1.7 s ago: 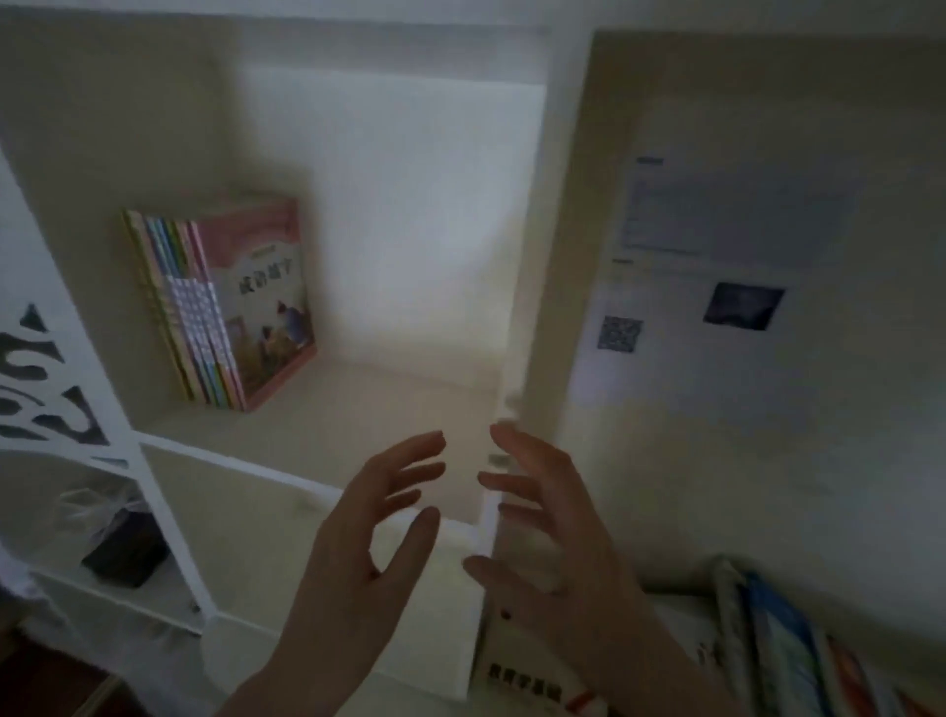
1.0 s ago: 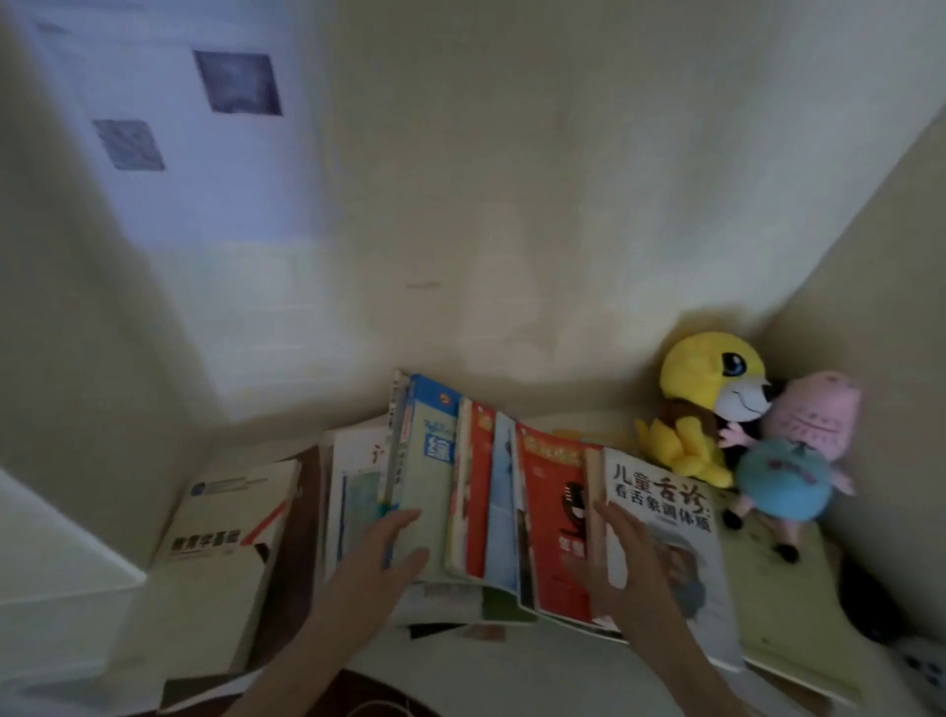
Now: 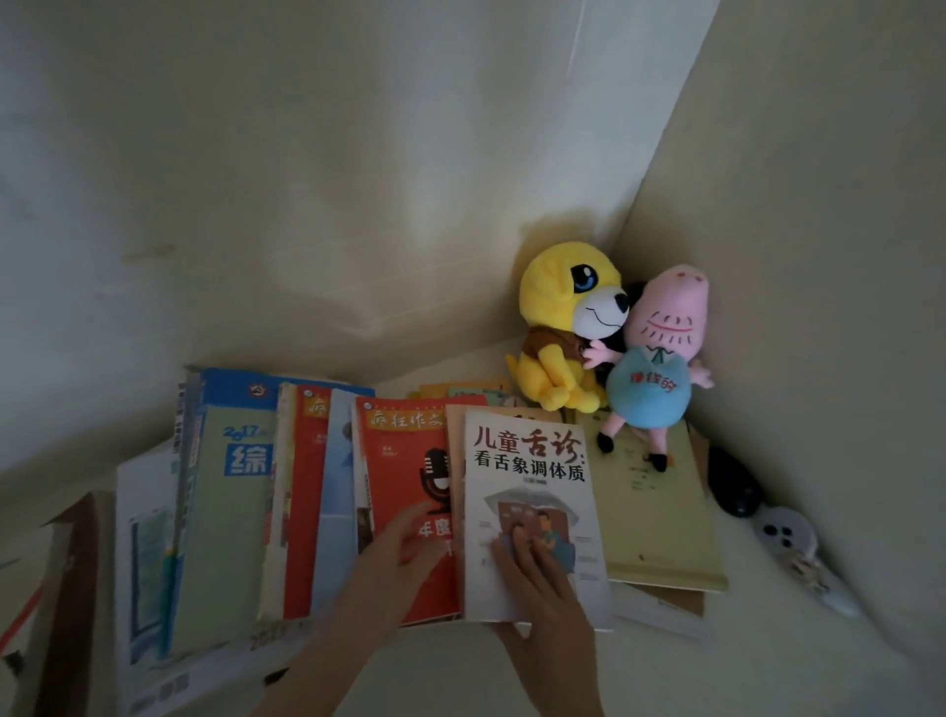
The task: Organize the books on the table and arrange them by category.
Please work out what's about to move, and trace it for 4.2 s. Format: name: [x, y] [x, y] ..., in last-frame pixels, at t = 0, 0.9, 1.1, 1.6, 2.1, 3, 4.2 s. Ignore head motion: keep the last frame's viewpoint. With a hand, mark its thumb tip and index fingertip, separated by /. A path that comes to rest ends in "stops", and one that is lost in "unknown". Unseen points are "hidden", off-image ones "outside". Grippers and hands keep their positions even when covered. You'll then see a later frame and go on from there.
small stack of books with white illustrated cover: [532, 517] [502, 536] [508, 527] [519, 451] [534, 454] [540, 539] [613, 607]
left hand: [439, 540]/[441, 502] [475, 549]/[459, 506] [472, 561]/[459, 495] [446, 470]/[439, 414] [483, 447]/[452, 359] [497, 507]/[461, 408] [589, 584]/[538, 490]
right hand: [471, 623]/[491, 530] [558, 536]/[577, 511] [537, 535]/[541, 501] [541, 467]/[565, 424] [544, 478]/[626, 412] [582, 520]/[604, 456] [634, 616]/[650, 559]

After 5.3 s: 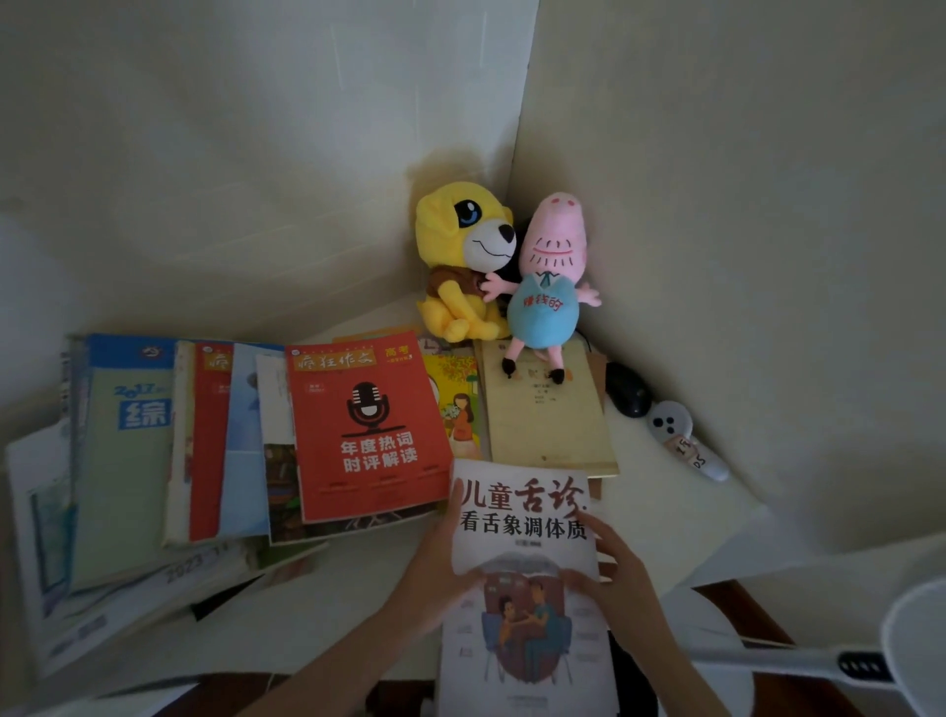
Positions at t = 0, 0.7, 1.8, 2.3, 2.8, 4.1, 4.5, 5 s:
small stack of books with white illustrated cover: [525, 588] [529, 630] [504, 629] stops
pair of pale yellow textbooks: [544, 409] [544, 409] [544, 409] [544, 409] [552, 414] [577, 478] [550, 582] [562, 579]
left hand: [505, 566]/[458, 475] [518, 620]/[461, 510] [498, 619]/[444, 511] [490, 583]/[465, 509] [524, 480]/[512, 426] [531, 495]/[499, 430] [505, 596]/[488, 517] [537, 579]/[509, 495]
right hand: [561, 575]/[573, 520] [559, 616]/[574, 559] [526, 610]/[560, 545] [530, 600]/[563, 538] [584, 445]/[615, 432] [600, 559]/[632, 488] [579, 656]/[613, 585] [588, 619]/[603, 574]

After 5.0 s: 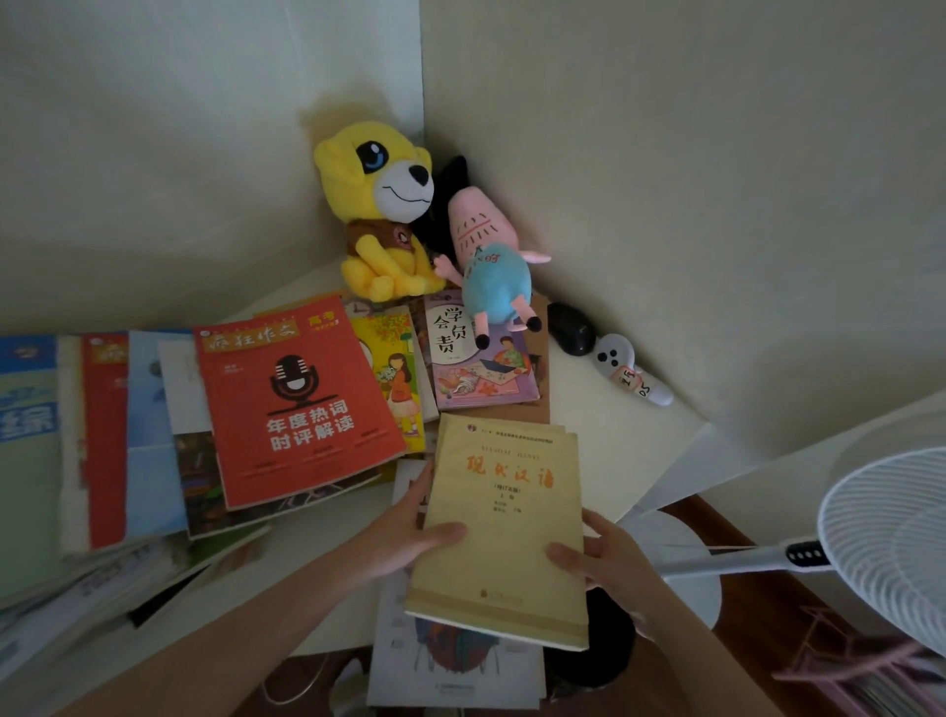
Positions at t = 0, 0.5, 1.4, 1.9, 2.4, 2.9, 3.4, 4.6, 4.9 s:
pair of pale yellow textbooks: [503, 525] [500, 445] [496, 486] [479, 542] [469, 582] [479, 574] [479, 570] [479, 563] [478, 534]
left hand: [481, 528]/[453, 450] [432, 476]/[417, 408] [430, 483]/[411, 396] [445, 492]/[413, 414] [412, 535]/[408, 499] [405, 588]/[430, 540] [392, 615]/[401, 607] [476, 581]/[415, 467] [474, 407]/[460, 340]
right hand: [540, 557]/[556, 512] [531, 503]/[559, 456] [542, 516]/[548, 467] [533, 511]/[535, 477] [518, 551]/[523, 530] [528, 543]/[526, 523] [534, 556]/[528, 568] [475, 590]/[535, 473] [519, 392]/[538, 360]

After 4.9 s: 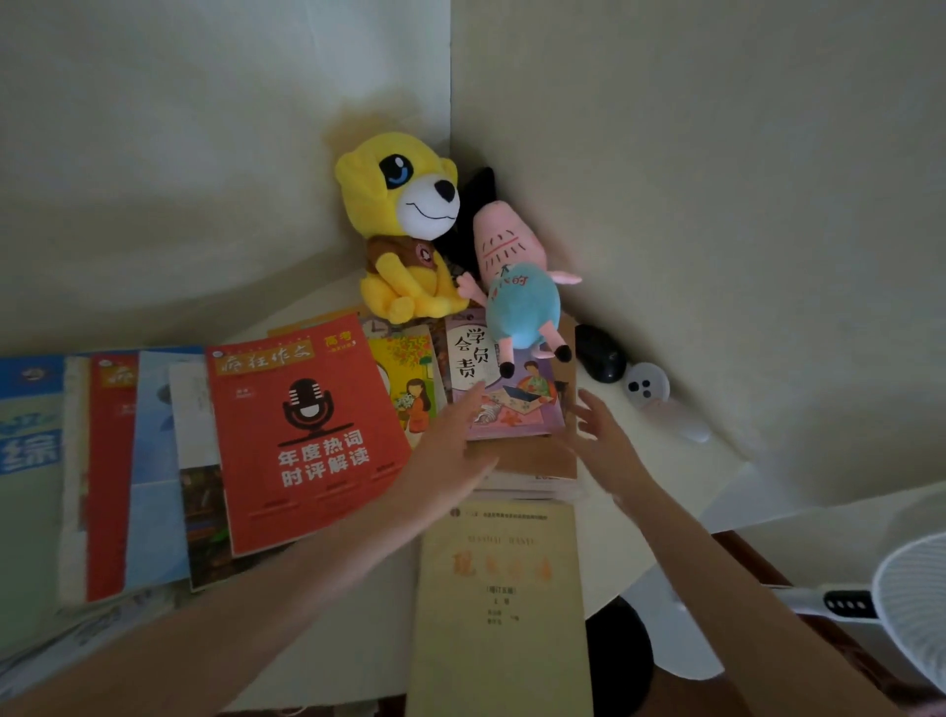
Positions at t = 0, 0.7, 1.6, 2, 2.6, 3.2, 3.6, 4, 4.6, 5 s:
lilac children's book: [506, 384] [525, 391] [370, 371] [366, 378] [370, 383] [374, 404] [369, 417] [329, 398] [369, 315] [288, 391]
colorful cartoon encyclopedia book: hidden [455, 333] [463, 346] [485, 360] [504, 371] [488, 359] [433, 399] [394, 433] [371, 425] [350, 420]
left hand: [499, 450]/[485, 374] [504, 410]/[495, 374] [357, 397]/[347, 328] [355, 402]/[345, 339] [357, 406]/[352, 347] [363, 420]/[360, 365] [380, 398]/[389, 379] [372, 440]/[365, 382] [327, 457]/[323, 408] [284, 469]/[264, 420]
right hand: [546, 430]/[567, 393] [556, 417]/[564, 404] [503, 381]/[480, 342] [543, 443]/[532, 418] [579, 442]/[552, 416] [545, 440]/[507, 394] [492, 474]/[462, 438] [467, 484]/[483, 406] [429, 471]/[433, 403] [404, 441]/[425, 397]

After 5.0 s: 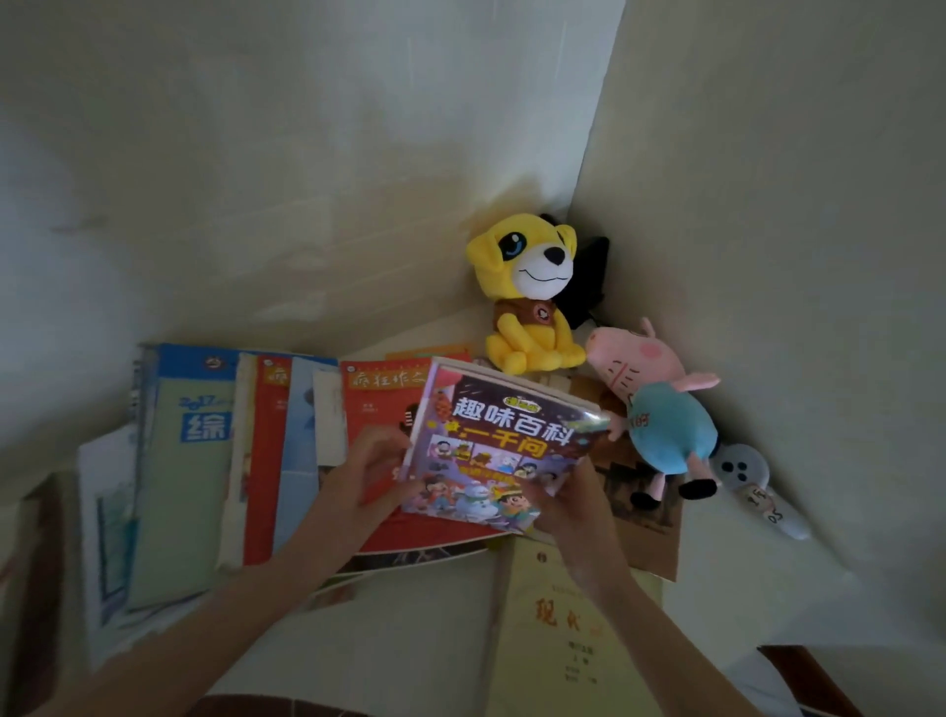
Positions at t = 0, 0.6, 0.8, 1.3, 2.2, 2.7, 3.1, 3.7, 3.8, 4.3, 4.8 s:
lilac children's book: [429, 414] [497, 404] [508, 383] hidden hidden hidden hidden hidden hidden hidden hidden
colorful cartoon encyclopedia book: [495, 451] [489, 450] [493, 447] [421, 416] hidden hidden hidden hidden hidden hidden hidden
left hand: [418, 483]/[417, 437] [429, 451]/[431, 436] [438, 446]/[442, 414] [356, 440]/[356, 390] unknown
right hand: [518, 478]/[537, 440] [516, 468]/[547, 430] [512, 470]/[533, 453] [481, 437]/[516, 348] unknown

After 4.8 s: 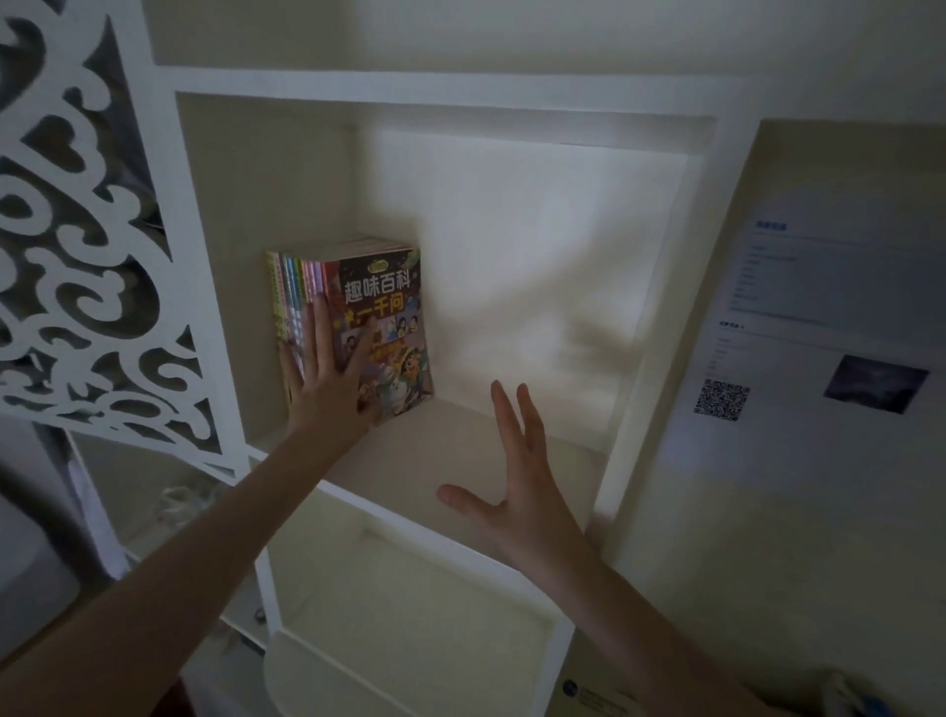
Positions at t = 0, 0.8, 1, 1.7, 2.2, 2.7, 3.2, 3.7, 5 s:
lilac children's book: [324, 288] [353, 410] hidden hidden hidden hidden hidden hidden hidden
colorful cartoon encyclopedia book: [380, 336] [401, 353] [401, 353] [401, 353] [401, 353] hidden hidden hidden hidden
cream textbook with red stripe: [591, 698] [591, 698] outside outside outside hidden hidden hidden hidden
left hand: [384, 394]/[366, 317] outside outside outside outside outside unknown
right hand: [437, 487]/[494, 380] outside outside outside outside outside unknown

